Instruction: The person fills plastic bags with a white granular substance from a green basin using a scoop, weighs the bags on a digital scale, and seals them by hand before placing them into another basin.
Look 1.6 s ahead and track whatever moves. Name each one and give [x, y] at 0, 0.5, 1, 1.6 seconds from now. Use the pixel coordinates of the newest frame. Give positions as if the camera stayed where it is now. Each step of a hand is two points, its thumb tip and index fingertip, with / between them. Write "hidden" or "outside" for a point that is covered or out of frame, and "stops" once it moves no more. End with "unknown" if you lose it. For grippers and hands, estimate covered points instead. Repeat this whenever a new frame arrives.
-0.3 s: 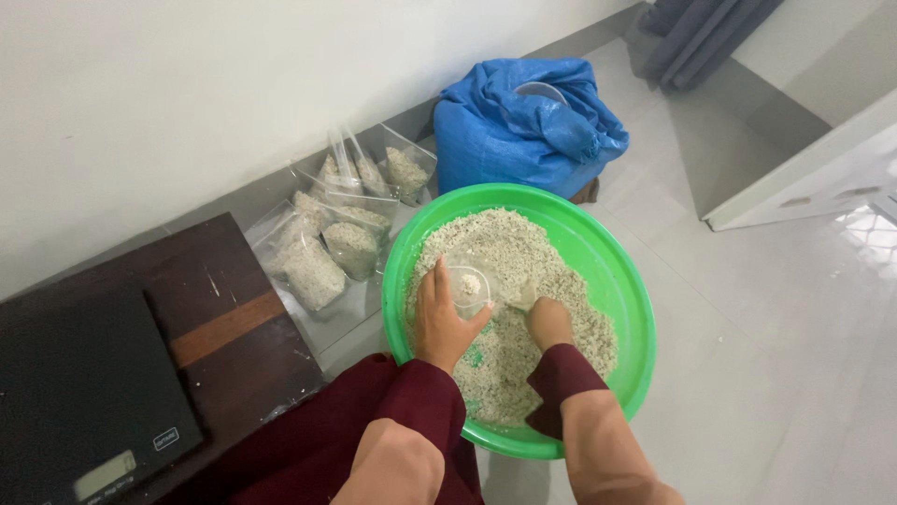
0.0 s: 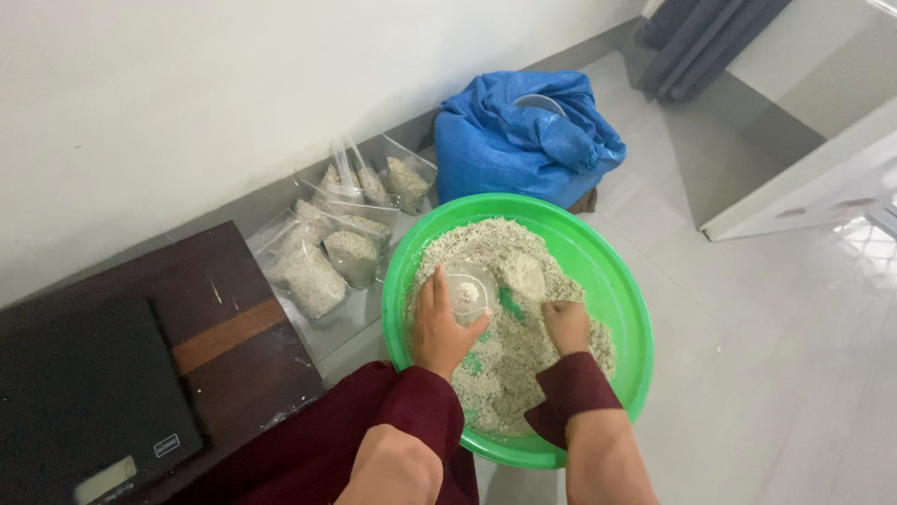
white plastic scoop: [527, 282] [523, 274] [522, 273] [515, 328]
left hand: [487, 318]/[440, 268] [491, 319]/[445, 267] [491, 321]/[448, 268] [479, 297]/[438, 265]
right hand: [551, 309]/[547, 319] [544, 314]/[548, 303] [539, 314]/[547, 303] [538, 335]/[539, 343]

